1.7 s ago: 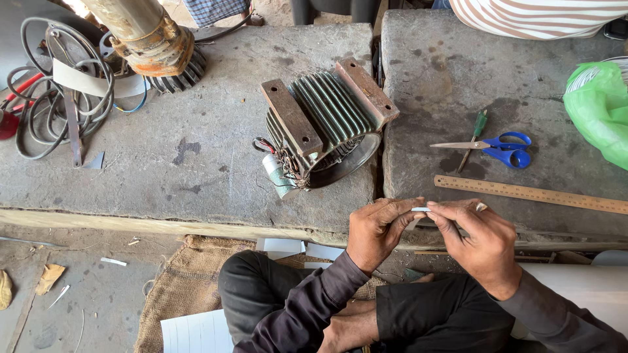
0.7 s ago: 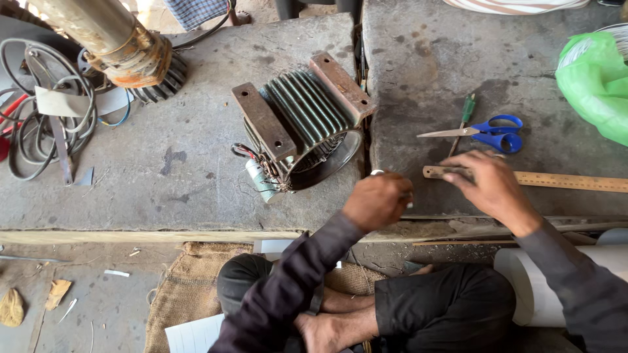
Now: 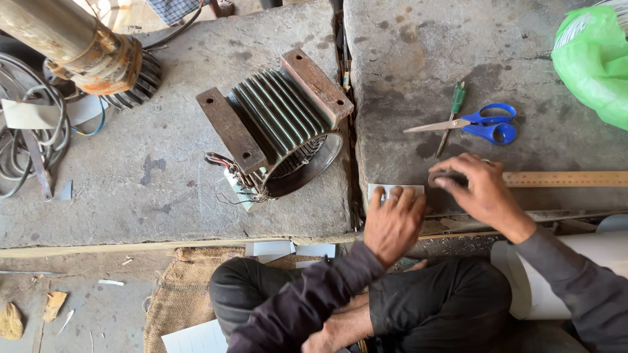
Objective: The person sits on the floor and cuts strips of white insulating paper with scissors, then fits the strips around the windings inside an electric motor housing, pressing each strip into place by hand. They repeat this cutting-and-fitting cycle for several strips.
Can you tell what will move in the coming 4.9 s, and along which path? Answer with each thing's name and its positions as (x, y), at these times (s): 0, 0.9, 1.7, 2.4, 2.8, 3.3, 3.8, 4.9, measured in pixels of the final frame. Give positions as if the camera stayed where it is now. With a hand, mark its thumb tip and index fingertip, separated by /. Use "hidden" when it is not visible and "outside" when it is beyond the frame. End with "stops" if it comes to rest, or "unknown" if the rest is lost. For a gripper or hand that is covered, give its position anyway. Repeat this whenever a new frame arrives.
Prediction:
white insulating paper strip: (395, 190) (395, 192) (396, 192) (396, 191) (396, 192) (393, 192) (414, 220) (320, 310)
long brown ruler: (540, 179) (526, 189) (538, 190) (545, 181) (547, 191) (573, 184) (468, 168) (468, 168)
left hand: (425, 211)/(419, 194) (433, 231)/(419, 193) (420, 254)/(412, 194) (408, 224)/(412, 192) (407, 226)/(412, 192) (406, 221)/(411, 192) (408, 236)/(409, 222) (310, 326)/(311, 293)
right hand: (437, 181)/(435, 170) (425, 185)/(425, 173) (429, 198)/(426, 189) (428, 191)/(429, 185) (431, 198)/(430, 191) (422, 193)/(424, 185) (433, 164)/(436, 145) (317, 327)/(319, 310)

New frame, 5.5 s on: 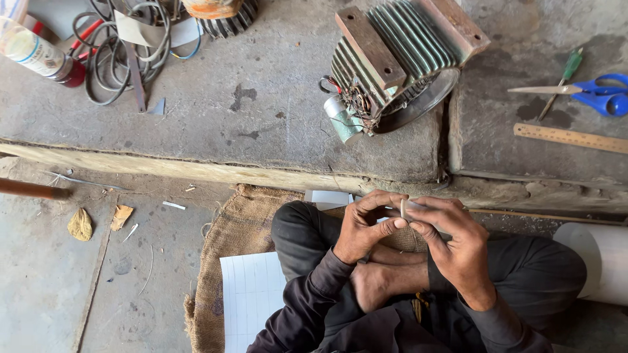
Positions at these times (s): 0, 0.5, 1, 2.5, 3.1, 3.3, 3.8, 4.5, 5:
white insulating paper strip: (412, 208) (414, 202) (418, 126) (412, 120) stops
left hand: (402, 224)/(405, 199) (396, 203)/(397, 185) (304, 126)/(306, 119) (311, 119)/(313, 114) stops
right hand: (411, 221)/(410, 209) (403, 203)/(408, 184) (406, 120)/(410, 114) (400, 116)/(409, 111) (399, 118)/(417, 99) (397, 122)/(412, 105) (403, 118)/(406, 112) stops

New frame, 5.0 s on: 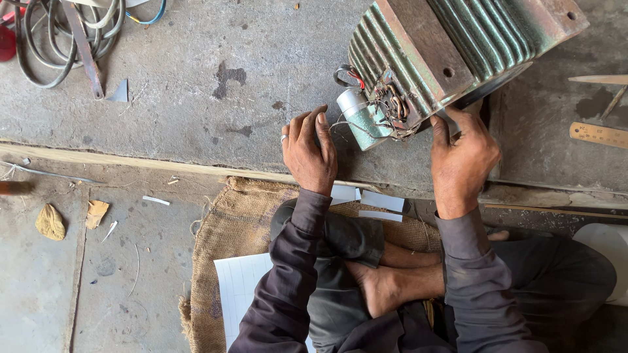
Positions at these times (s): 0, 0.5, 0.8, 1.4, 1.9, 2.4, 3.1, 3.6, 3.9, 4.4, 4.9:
white insulating paper strip: (448, 122) (447, 132) (413, 257) (438, 229) (405, 266) (415, 292) (432, 276) (439, 302) (446, 295) (436, 293) (431, 295)
left hand: (322, 116)/(322, 107) (319, 116)/(320, 107) (319, 120)/(320, 110) (343, 256)/(323, 232) (390, 259)/(395, 262) (399, 289)/(399, 286) (411, 276)/(409, 270) (419, 278)/(415, 270) (416, 276)/(418, 268) (422, 275)/(418, 269) (389, 254)/(389, 248)
right hand: (433, 118)/(447, 108) (452, 155)/(463, 147) (449, 169)/(473, 147) (434, 237)/(446, 216) (408, 279)/(411, 257) (413, 314)/(417, 298) (430, 291)/(435, 278) (425, 282)/(426, 270) (436, 281)/(435, 267) (428, 269)/(430, 260) (441, 271)/(447, 266)

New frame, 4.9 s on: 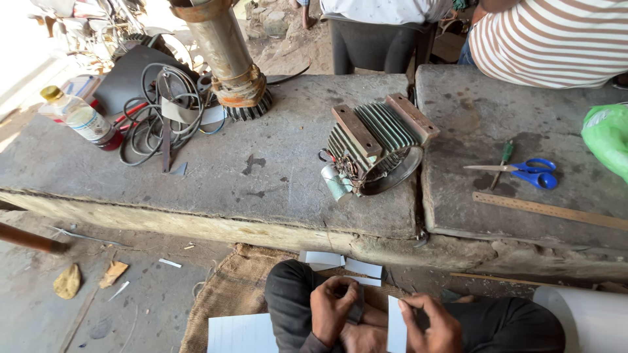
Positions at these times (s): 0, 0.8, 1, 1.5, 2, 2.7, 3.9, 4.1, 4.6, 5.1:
white insulating paper strip: (396, 325) (360, 287) (382, 290) (389, 303) (370, 328) (383, 315) (372, 318) (379, 324) (386, 332) (390, 332)
left hand: (360, 287)/(360, 284) (345, 279)/(346, 277) (354, 281)/(354, 279) (350, 305)/(356, 302) (361, 311)/(362, 283) (363, 313)/(363, 285) (370, 298)/(370, 287) (374, 302)/(371, 293) (371, 306)/(368, 297) (378, 312)/(373, 304)
right hand: (402, 302)/(407, 298) (414, 289)/(411, 278) (400, 294)/(391, 290) (412, 294)/(413, 285) (383, 310)/(381, 297) (377, 305)/(378, 296) (382, 307)/(377, 287) (383, 307)/(379, 298) (382, 313)/(381, 303) (388, 316)/(390, 306)

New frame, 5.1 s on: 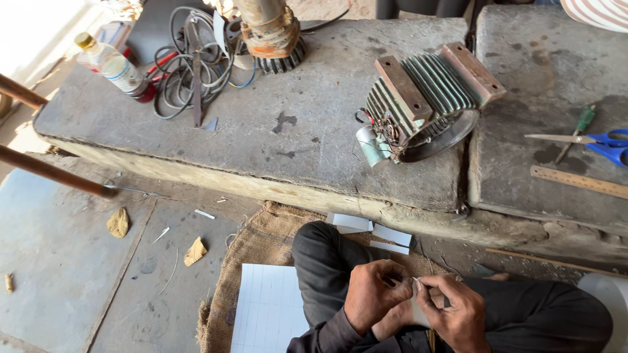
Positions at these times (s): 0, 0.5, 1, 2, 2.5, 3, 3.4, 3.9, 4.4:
white insulating paper strip: (421, 304) (417, 298) (383, 285) (378, 269) (389, 258) (406, 275) (415, 260) (406, 255) (391, 225)
blue-handled scissors: (595, 141) (595, 141) (595, 141) (603, 134) (443, 272) (419, 260) (426, 261) (435, 261) (418, 277)
left hand: (411, 284)/(406, 276) (404, 276)/(405, 267) (370, 267)/(373, 261) (373, 280)/(381, 259) (387, 275)/(389, 249) (400, 295)/(411, 264) (406, 283)/(410, 264) (399, 276)/(399, 273) (386, 252)/(384, 245)
right hand: (419, 288)/(424, 279) (431, 281)/(434, 275) (478, 258)/(479, 252) (609, 161)/(594, 133) (431, 265)/(442, 240) (417, 273)/(423, 249) (420, 276)/(432, 248) (429, 279)/(432, 250) (419, 312)/(417, 281)

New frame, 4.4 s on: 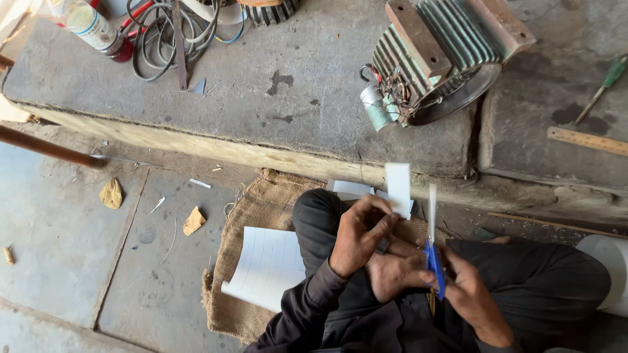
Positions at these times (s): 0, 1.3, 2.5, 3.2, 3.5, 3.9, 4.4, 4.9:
white insulating paper strip: (398, 190) (426, 187) (429, 190) (428, 191) (427, 190) (428, 188) (426, 189) (434, 194)
left hand: (393, 219)/(390, 211) (421, 218)/(421, 224) (424, 222)/(423, 224) (424, 222)/(423, 225) (423, 222)/(421, 225) (423, 220)/(422, 225) (422, 219)/(423, 227) (429, 226)/(427, 227)
right hand: (422, 275)/(421, 245) (432, 286)/(414, 253) (426, 277)/(416, 252) (424, 278)/(416, 259) (423, 277)/(416, 256) (422, 278)/(418, 253) (432, 284)/(418, 251) (431, 280)/(424, 249)

